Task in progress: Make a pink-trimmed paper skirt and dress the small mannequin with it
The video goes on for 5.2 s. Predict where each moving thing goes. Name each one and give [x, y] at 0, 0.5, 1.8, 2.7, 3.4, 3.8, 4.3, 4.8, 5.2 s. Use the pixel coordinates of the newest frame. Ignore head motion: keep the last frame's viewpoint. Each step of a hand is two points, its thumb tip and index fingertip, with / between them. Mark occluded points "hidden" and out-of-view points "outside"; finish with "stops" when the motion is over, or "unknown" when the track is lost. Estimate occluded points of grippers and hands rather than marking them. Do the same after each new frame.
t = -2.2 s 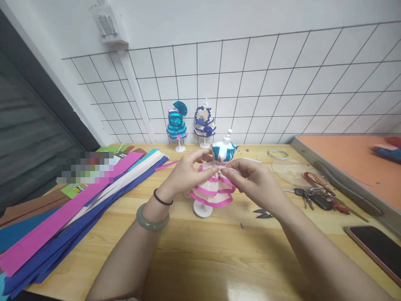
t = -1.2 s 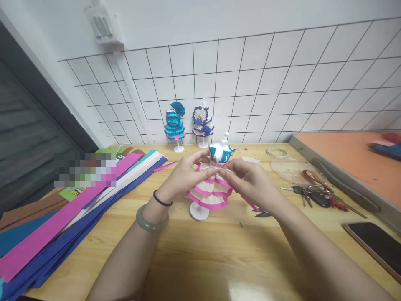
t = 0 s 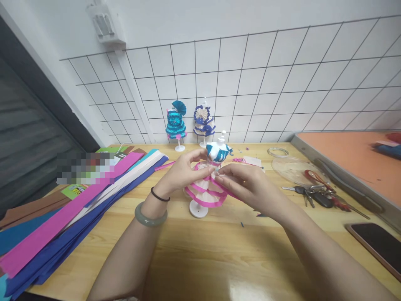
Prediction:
cream paper strip with pink trim: [226, 176] [226, 177] [227, 178] [229, 179] [223, 170] [222, 168] [223, 175] stops
left hand: [216, 169]/[218, 159] [216, 170]/[219, 158] [218, 172]/[220, 158] [220, 174]/[222, 161] [219, 162]/[215, 156] [216, 160]/[213, 158] [217, 169]/[218, 153] [220, 173]/[224, 157] [220, 176]/[223, 155]
right hand: [221, 178]/[218, 183] [222, 176]/[218, 181] [224, 178]/[218, 180] [222, 174]/[227, 182] [224, 174]/[218, 174] [221, 179]/[217, 184] [226, 169]/[222, 168] [220, 176]/[226, 182] [220, 175]/[226, 183]

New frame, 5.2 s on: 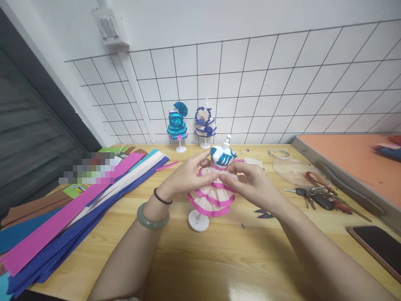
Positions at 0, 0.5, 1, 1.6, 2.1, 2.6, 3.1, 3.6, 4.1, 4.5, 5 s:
left hand: [221, 177]/[225, 156] [220, 176]/[223, 155] [219, 176]/[222, 155] [219, 177]/[222, 156] [224, 175]/[226, 159] [224, 176]/[222, 165] [223, 173]/[217, 147] [223, 173]/[223, 155] [222, 172]/[223, 154] [222, 172]/[222, 148] [222, 170]/[221, 156]
right hand: [222, 176]/[228, 184] [225, 178]/[225, 186] [224, 177]/[223, 181] [222, 175]/[223, 180] [222, 176]/[224, 181] [223, 177]/[220, 179] [225, 174]/[223, 174] [230, 177]/[232, 181] [227, 181]/[228, 187] [227, 180]/[223, 185] [226, 180]/[227, 178]

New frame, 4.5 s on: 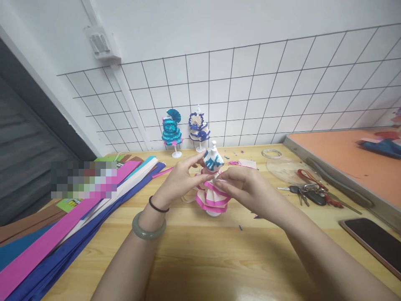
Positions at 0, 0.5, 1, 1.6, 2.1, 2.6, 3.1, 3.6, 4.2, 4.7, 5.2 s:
cream paper strip with pink trim: [221, 181] [220, 177] [218, 172] [221, 177] [222, 181] [221, 180] [222, 182] [221, 182] stops
left hand: [214, 175]/[214, 152] [214, 174]/[213, 160] [210, 171]/[210, 161] [216, 176]/[216, 165] [216, 177]/[211, 148] [213, 176]/[208, 147] [214, 176]/[211, 147] [214, 178]/[211, 148] [215, 180]/[211, 148] [213, 178]/[213, 148] [216, 177]/[207, 143]
right hand: [219, 183]/[216, 189] [218, 184]/[219, 181] [215, 185]/[217, 191] [221, 180]/[220, 172] [221, 179]/[228, 183] [222, 179]/[225, 187] [221, 180]/[221, 189] [221, 182]/[221, 189] [218, 179]/[218, 182] stops

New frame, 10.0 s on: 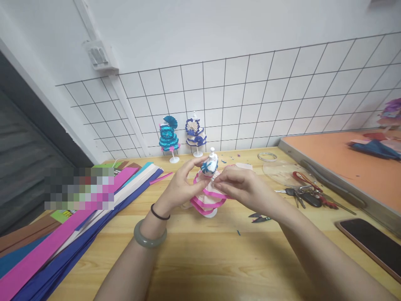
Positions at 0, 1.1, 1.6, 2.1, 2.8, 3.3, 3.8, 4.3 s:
left hand: [208, 181]/[208, 159] [209, 181]/[209, 158] [208, 181]/[209, 158] [210, 182]/[210, 157] [210, 183]/[212, 159] [209, 183]/[213, 159] [212, 180]/[207, 151] [208, 179]/[201, 146]

